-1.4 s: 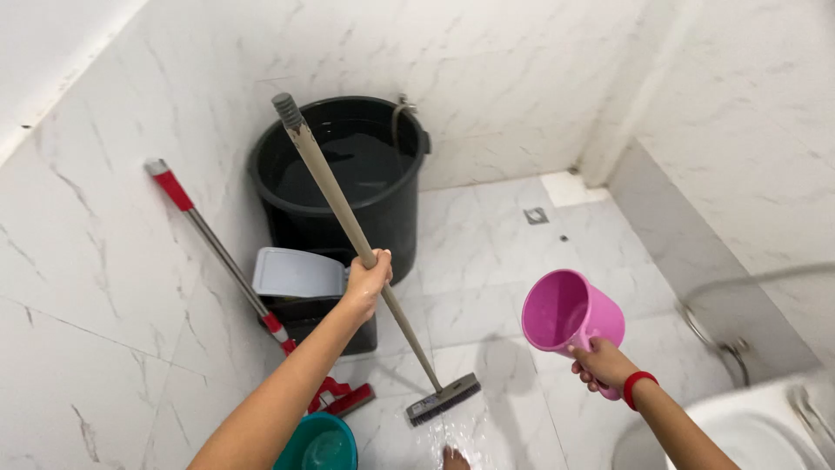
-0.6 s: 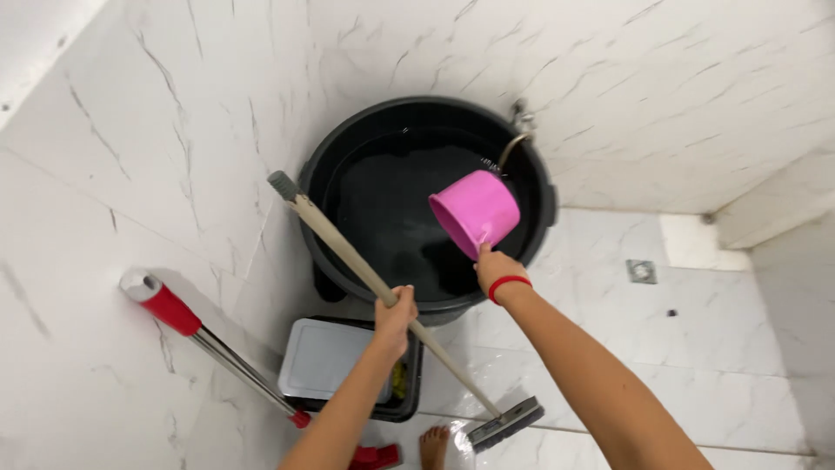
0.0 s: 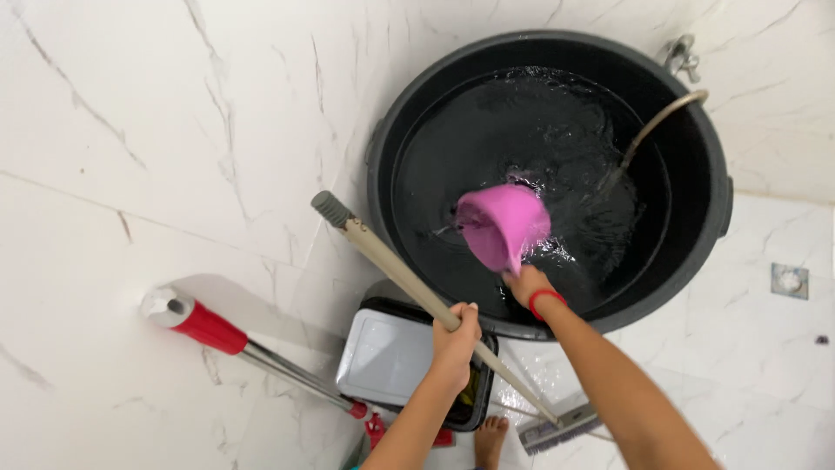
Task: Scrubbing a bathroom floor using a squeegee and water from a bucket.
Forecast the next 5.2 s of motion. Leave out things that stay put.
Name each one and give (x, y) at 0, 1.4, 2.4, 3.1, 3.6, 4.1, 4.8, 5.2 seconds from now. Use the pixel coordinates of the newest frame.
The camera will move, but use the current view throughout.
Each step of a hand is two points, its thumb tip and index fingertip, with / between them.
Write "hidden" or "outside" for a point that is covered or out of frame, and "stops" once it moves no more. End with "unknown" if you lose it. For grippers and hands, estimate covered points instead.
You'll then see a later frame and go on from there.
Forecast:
long-handled grey floor squeegee brush: (444, 316) outside hidden hidden hidden hidden hidden hidden
pink plastic water dipper: (504, 227) hidden outside hidden hidden outside hidden hidden
left hand: (474, 305)/(468, 330) outside unknown

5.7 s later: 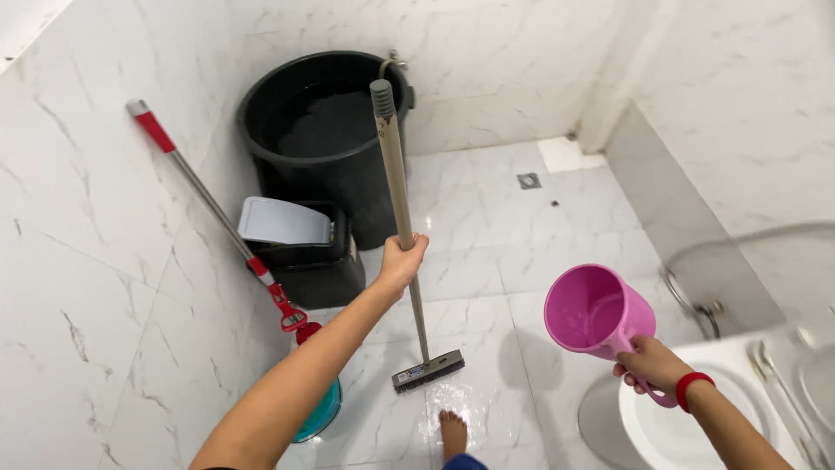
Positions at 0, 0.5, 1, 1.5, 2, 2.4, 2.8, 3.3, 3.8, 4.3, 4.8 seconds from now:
long-handled grey floor squeegee brush: (407, 244) (336, 180) (349, 123) (483, 84) (669, 314) outside outside outside outside hidden outside
pink plastic water dipper: (599, 315) (436, 152) outside outside hidden hidden hidden hidden hidden hidden hidden
left hand: (425, 238)/(413, 258) (351, 167)/(348, 186) (363, 113)/(358, 127) (503, 106)/(489, 122) (687, 355)/(646, 349) outside outside outside outside outside outside
right hand: (620, 360)/(619, 356) (455, 180)/(458, 193) (345, 3)/(334, 20) outside/(497, 19) (807, 228)/(781, 284) outside unknown

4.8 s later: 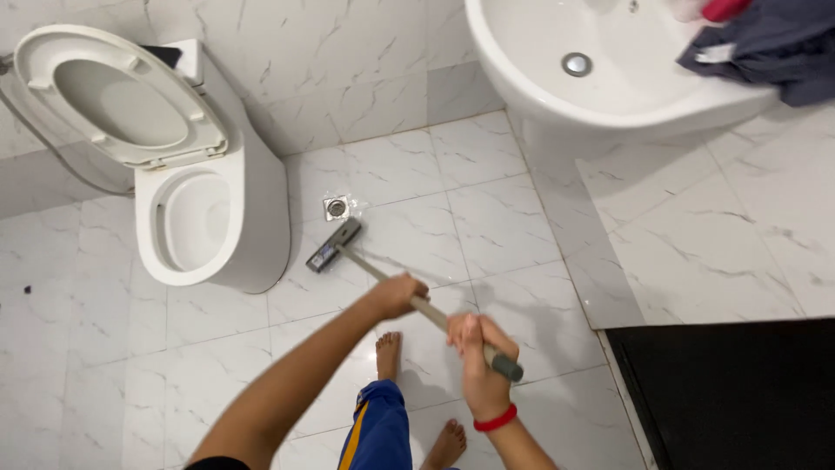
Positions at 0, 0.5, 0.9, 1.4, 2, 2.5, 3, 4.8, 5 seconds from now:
long-handled grey floor squeegee brush: (415, 300) (311, 176) (341, 157) (324, 165) (383, 173) (327, 204) (315, 180) (601, 272) (624, 293)
left hand: (427, 304)/(419, 303) (338, 202)/(330, 201) (369, 172)/(359, 175) (352, 182)/(343, 184) (411, 194)/(396, 197) (360, 229)/(344, 229) (353, 204)/(337, 204) (626, 287)/(616, 292) (628, 301)/(613, 304)
right hand: (474, 314)/(462, 349) (314, 184)/(311, 204) (369, 139)/(366, 165) (335, 161)/(343, 183) (410, 162)/(419, 193) (314, 202)/(323, 227) (310, 161)/(318, 195) (750, 199)/(728, 273) (828, 239)/(778, 309)

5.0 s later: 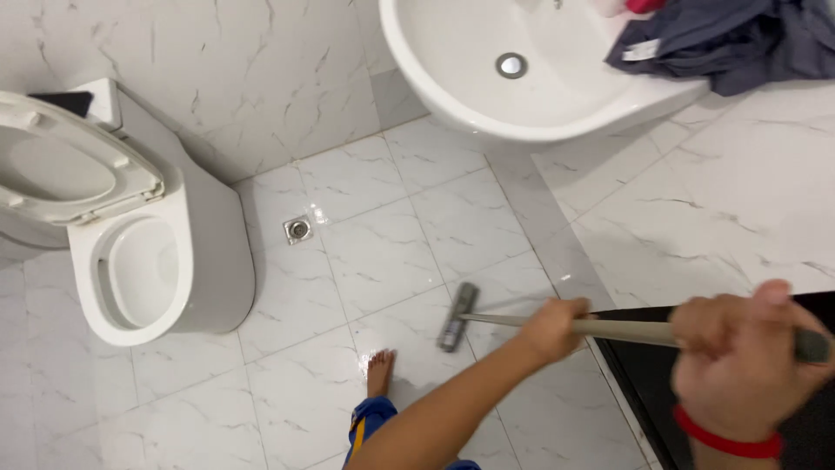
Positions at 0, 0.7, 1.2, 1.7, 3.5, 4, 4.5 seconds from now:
long-handled grey floor squeegee brush: (581, 326) (662, 300) (559, 236) (474, 211) (451, 214) (565, 215) (438, 190)
left hand: (590, 320)/(576, 324) (639, 301)/(640, 301) (561, 244)/(550, 247) (480, 223)/(468, 228) (460, 219)/(456, 221) (602, 228)/(604, 223) (449, 197)/(446, 194)
right hand: (766, 289)/(727, 360) outside (723, 181)/(680, 243) (563, 137)/(539, 194) (547, 191)/(539, 224) unknown

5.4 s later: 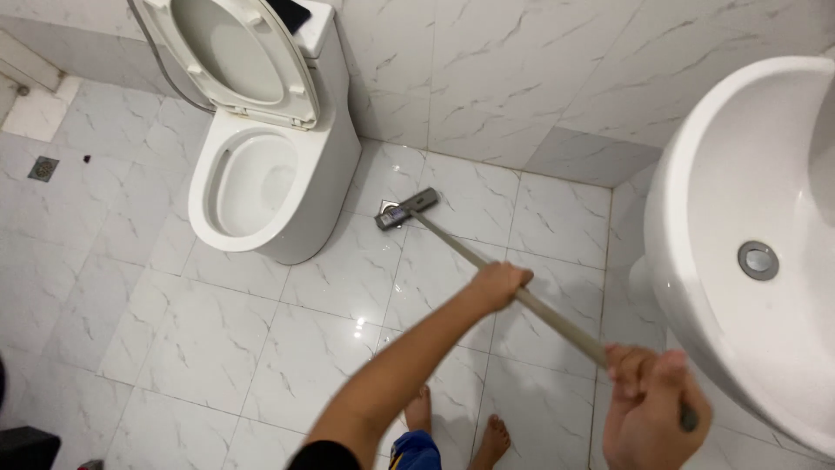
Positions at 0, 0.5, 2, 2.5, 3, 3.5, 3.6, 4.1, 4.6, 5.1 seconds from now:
long-handled grey floor squeegee brush: (519, 292) (423, 256) (523, 367) (566, 418) outside outside outside outside outside outside
left hand: (527, 294)/(521, 295) (440, 256)/(433, 255) (542, 369)/(532, 367) (592, 426)/(572, 426) outside outside outside outside outside outside
right hand: (689, 355)/(648, 398) (467, 306)/(450, 319) (650, 420)/(645, 433) (672, 418)/(666, 420) outside outside outside outside outside outside

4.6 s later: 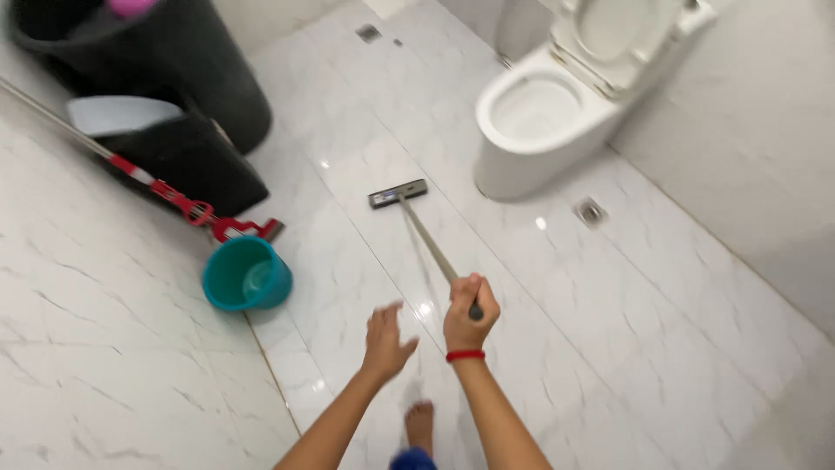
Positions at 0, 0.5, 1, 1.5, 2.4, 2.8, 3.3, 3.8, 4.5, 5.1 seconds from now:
long-handled grey floor squeegee brush: (434, 251) (406, 163) (424, 106) (447, 426) (408, 165) (427, 247) (406, 247) (369, 242) outside (341, 133)
left hand: (415, 341)/(399, 304) (356, 283)/(349, 272) (384, 283)/(369, 274) (447, 382)/(453, 399) (407, 150)/(421, 164) (433, 263)/(426, 262) (405, 260)/(403, 260) (365, 243)/(372, 249) outside (341, 135)/(341, 135)
right hand: (474, 276)/(459, 300) (466, 147)/(451, 171) (467, 43)/(470, 76) (402, 256)/(459, 262) (381, 79)/(406, 85) (404, 148)/(421, 156) (399, 139)/(404, 140) (334, 120)/(375, 124) outside unknown

